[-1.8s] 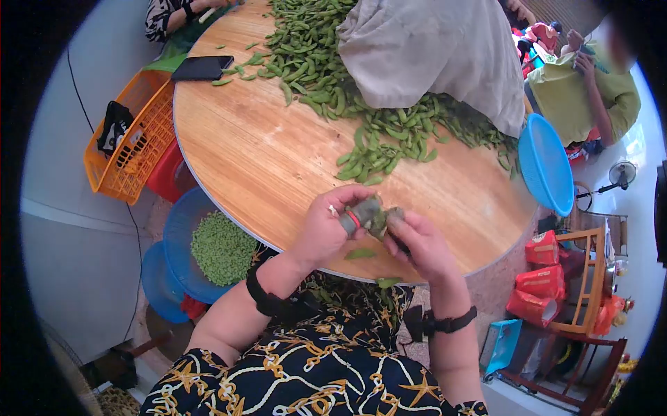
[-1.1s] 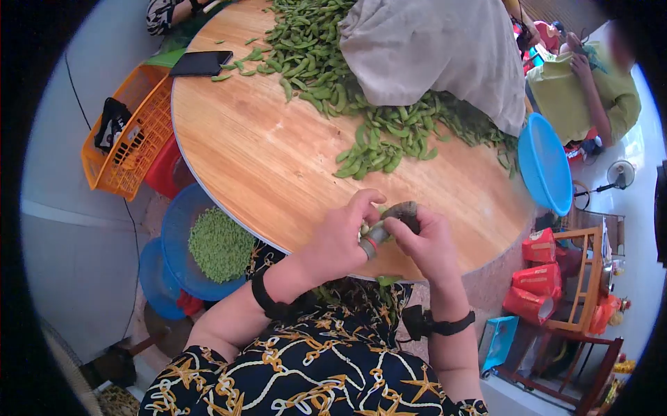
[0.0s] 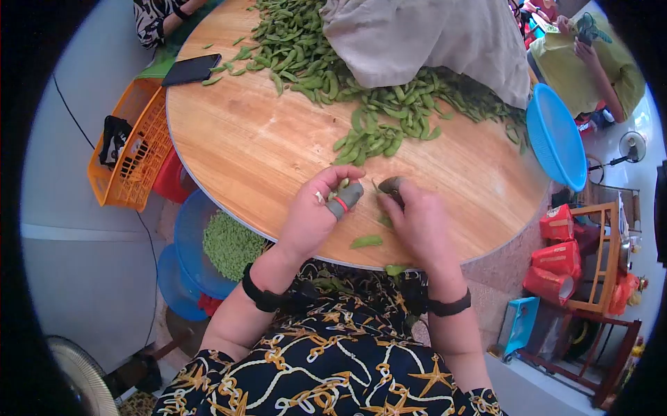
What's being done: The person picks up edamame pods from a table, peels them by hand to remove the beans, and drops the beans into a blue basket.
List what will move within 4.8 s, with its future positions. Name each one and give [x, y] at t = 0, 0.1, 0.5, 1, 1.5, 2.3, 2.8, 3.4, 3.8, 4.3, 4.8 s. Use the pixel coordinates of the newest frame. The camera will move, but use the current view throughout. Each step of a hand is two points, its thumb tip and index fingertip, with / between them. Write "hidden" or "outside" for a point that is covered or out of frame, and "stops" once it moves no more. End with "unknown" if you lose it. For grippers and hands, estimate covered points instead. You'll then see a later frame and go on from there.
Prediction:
green edamame pod: [376, 189] [376, 191] [377, 209] [373, 205] [386, 216] hidden hidden hidden hidden hidden hidden
green edamame pod: hidden hidden hidden hidden [447, 117] [380, 208] [378, 199] [373, 199] hidden hidden hidden
green edamame pod: hidden hidden hidden hidden hidden hidden hidden [401, 158] [389, 172] [383, 206] [383, 219]
handful of shelled beans: [339, 189] [346, 191] [351, 197] [356, 204] hidden hidden [359, 204] [364, 205] stops
left hand: [358, 190]/[361, 175] [366, 195]/[371, 174] [372, 203]/[371, 199] [383, 214]/[383, 208] [384, 214]/[400, 206] [374, 200]/[370, 191] [385, 210]/[382, 201] [366, 201]/[382, 196] [389, 213]/[396, 199] [375, 194]/[379, 185] [385, 205]/[387, 212]
right hand: [385, 201]/[390, 192] [387, 199]/[389, 200] [389, 217]/[386, 237] [383, 215]/[380, 229] [444, 136]/[445, 129] [395, 214]/[388, 233] [390, 207]/[384, 218] [424, 157]/[424, 147] [413, 176]/[410, 163] [402, 211]/[392, 228] [392, 218]/[386, 232]

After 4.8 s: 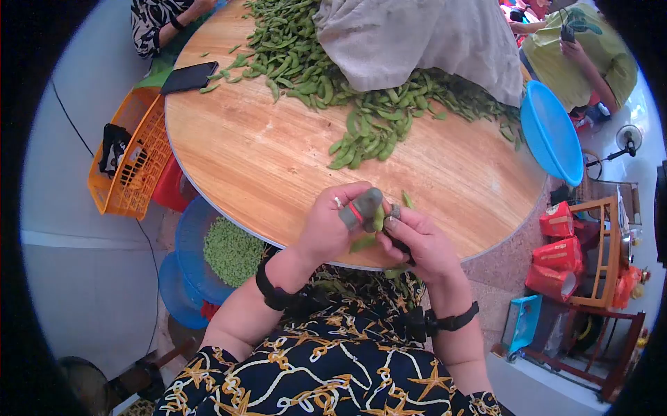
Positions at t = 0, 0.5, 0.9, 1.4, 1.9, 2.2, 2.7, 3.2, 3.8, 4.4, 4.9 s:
green edamame pod: [379, 218] [376, 191] [385, 201] [393, 214] [390, 203] [374, 195] [382, 212] [371, 299] hidden hidden hidden
green edamame pod: hidden hidden hidden hidden hidden hidden [401, 158] [401, 158] [391, 196] [385, 200] [372, 186]
handful of shelled beans: [361, 203] [360, 200] [362, 209] [364, 221] [360, 205] [345, 201] [348, 211] [324, 190] [338, 197] [354, 204] [356, 189]
left hand: [381, 204]/[383, 211] [384, 203]/[384, 184] [382, 206]/[396, 176] [394, 224]/[406, 190] [382, 215]/[382, 200] [367, 207]/[365, 200] [372, 216]/[367, 213] [344, 191]/[348, 183] [381, 201]/[394, 185] [387, 211]/[376, 204] [388, 195]/[378, 179]
right hand: [389, 218]/[383, 232] [393, 205]/[388, 211] [391, 202]/[393, 198] [403, 209]/[399, 207] [402, 198]/[399, 200] [389, 183]/[387, 187] [393, 209]/[395, 208] [396, 224]/[391, 212] [406, 198]/[402, 210] [392, 216]/[386, 232] [391, 207]/[393, 210]

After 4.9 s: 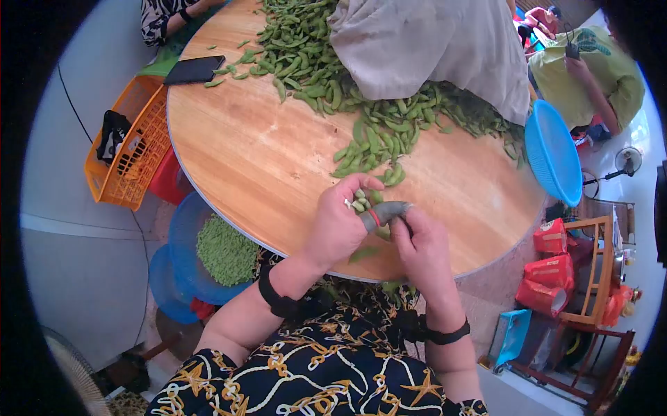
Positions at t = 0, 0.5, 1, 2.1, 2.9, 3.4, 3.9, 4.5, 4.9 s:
green edamame pod: [377, 199] [376, 216] [388, 221] hidden hidden hidden hidden hidden hidden
handful of shelled beans: [361, 201] [368, 212] [375, 223] hidden hidden [172, 223] hidden hidden hidden
green edamame pod: hidden hidden hidden hidden hidden hidden hidden [410, 201] [425, 215]
left hand: [393, 209]/[384, 192] [378, 205]/[386, 179] [399, 230]/[384, 164] [359, 186]/[366, 180] [355, 185]/[365, 177] [161, 213]/[160, 200] [243, 207]/[241, 186] [371, 241]/[372, 225] [212, 232]/[212, 231]
right hand: [394, 221]/[396, 224] [392, 215]/[388, 226] [398, 210]/[396, 213] [369, 210]/[370, 232] [354, 211]/[359, 228] [399, 241]/[407, 238] [402, 217]/[405, 209] [409, 221]/[415, 214] [422, 227]/[423, 219]

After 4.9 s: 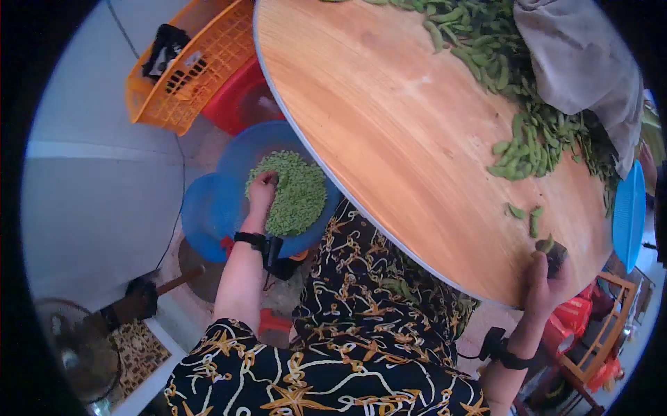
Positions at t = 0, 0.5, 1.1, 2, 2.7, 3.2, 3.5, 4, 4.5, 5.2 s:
green edamame pod: [545, 244] [550, 252] [564, 245] [530, 281] [559, 263] [558, 300] [550, 232] [543, 230] [544, 233] [545, 237]
left hand: [275, 177]/[275, 174] [299, 180]/[295, 175] [294, 238]/[294, 231] [526, 295]/[535, 268] [564, 242]/[563, 239] [580, 284]/[570, 285] [554, 250]/[555, 235] [546, 214]/[548, 213] [547, 218]/[555, 204] [547, 221]/[551, 221]
right hand: [538, 255]/[541, 247] [548, 260]/[551, 251] [557, 254]/[556, 245] [516, 303]/[522, 289] [567, 270]/[552, 284] [560, 292]/[549, 301] [551, 255]/[543, 258] [545, 245]/[546, 247] [556, 230]/[549, 237] [543, 245]/[538, 250]

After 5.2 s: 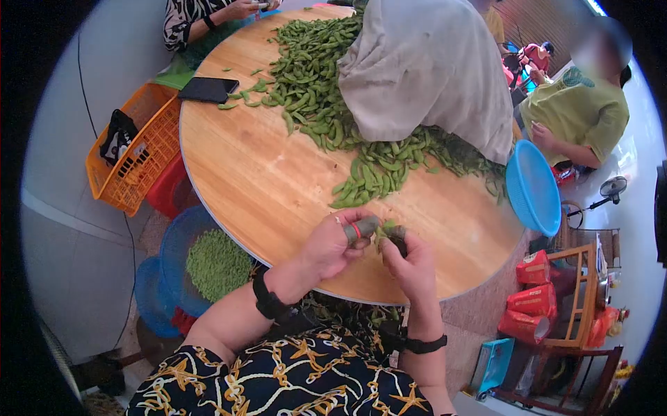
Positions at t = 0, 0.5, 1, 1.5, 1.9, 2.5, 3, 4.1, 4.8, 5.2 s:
green edamame pod: [379, 235] [375, 282] [358, 273] hidden hidden hidden hidden hidden hidden hidden
green edamame pod: [363, 229] [363, 229] [363, 229] [378, 247] [378, 253] [373, 268] [370, 243] hidden hidden hidden
green edamame pod: [389, 225] [389, 225] [389, 225] [389, 225] [389, 225] [389, 225] [389, 225] [380, 260] [372, 242] [357, 262]
left hand: [369, 222]/[376, 221] [382, 263]/[378, 264] [354, 265]/[364, 258] [371, 250]/[371, 245] [376, 247]/[376, 242] [373, 252]/[378, 252] [369, 242]/[375, 237] [380, 246]/[379, 243] [368, 237]/[378, 227] [350, 248]/[361, 239]
right hand: [384, 241]/[384, 247] [379, 275]/[377, 278] [377, 237]/[383, 232] [381, 261]/[378, 267] [390, 262]/[383, 278] [385, 268]/[380, 281] [394, 249]/[390, 256] [395, 260]/[386, 268] [386, 248]/[381, 253] [381, 246]/[385, 239]

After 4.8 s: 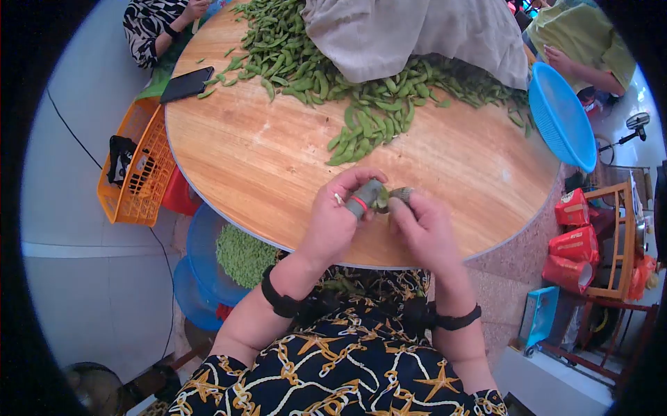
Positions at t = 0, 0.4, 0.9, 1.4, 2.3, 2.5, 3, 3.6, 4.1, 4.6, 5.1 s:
green edamame pod: [381, 198] [366, 224] hidden hidden hidden hidden hidden hidden hidden hidden hidden
green edamame pod: hidden [379, 192] [383, 233] [384, 222] [330, 178] hidden hidden hidden hidden hidden hidden
green edamame pod: hidden hidden hidden hidden [335, 157] [338, 148] [380, 200] [382, 205] [383, 197] [396, 256] hidden
green edamame pod: hidden hidden hidden hidden hidden hidden [393, 169] [393, 169] [393, 169] [393, 195] [383, 216]
left hand: [371, 192]/[381, 178] [350, 209]/[362, 196] [376, 224]/[382, 216] [381, 209]/[379, 204] [318, 183]/[324, 167] [334, 200]/[343, 184] [384, 212]/[388, 204] [388, 221]/[383, 217] [377, 207]/[382, 197] [384, 215]/[381, 196] [377, 202]/[382, 201]
right hand: [396, 202]/[392, 209] [392, 201]/[396, 191] [393, 233]/[392, 239] [393, 222]/[390, 239] [351, 174]/[359, 181] [352, 163]/[360, 156] [392, 217]/[396, 219] [402, 222]/[395, 236] [396, 213]/[390, 224] [401, 201]/[408, 198] [403, 222]/[395, 240]

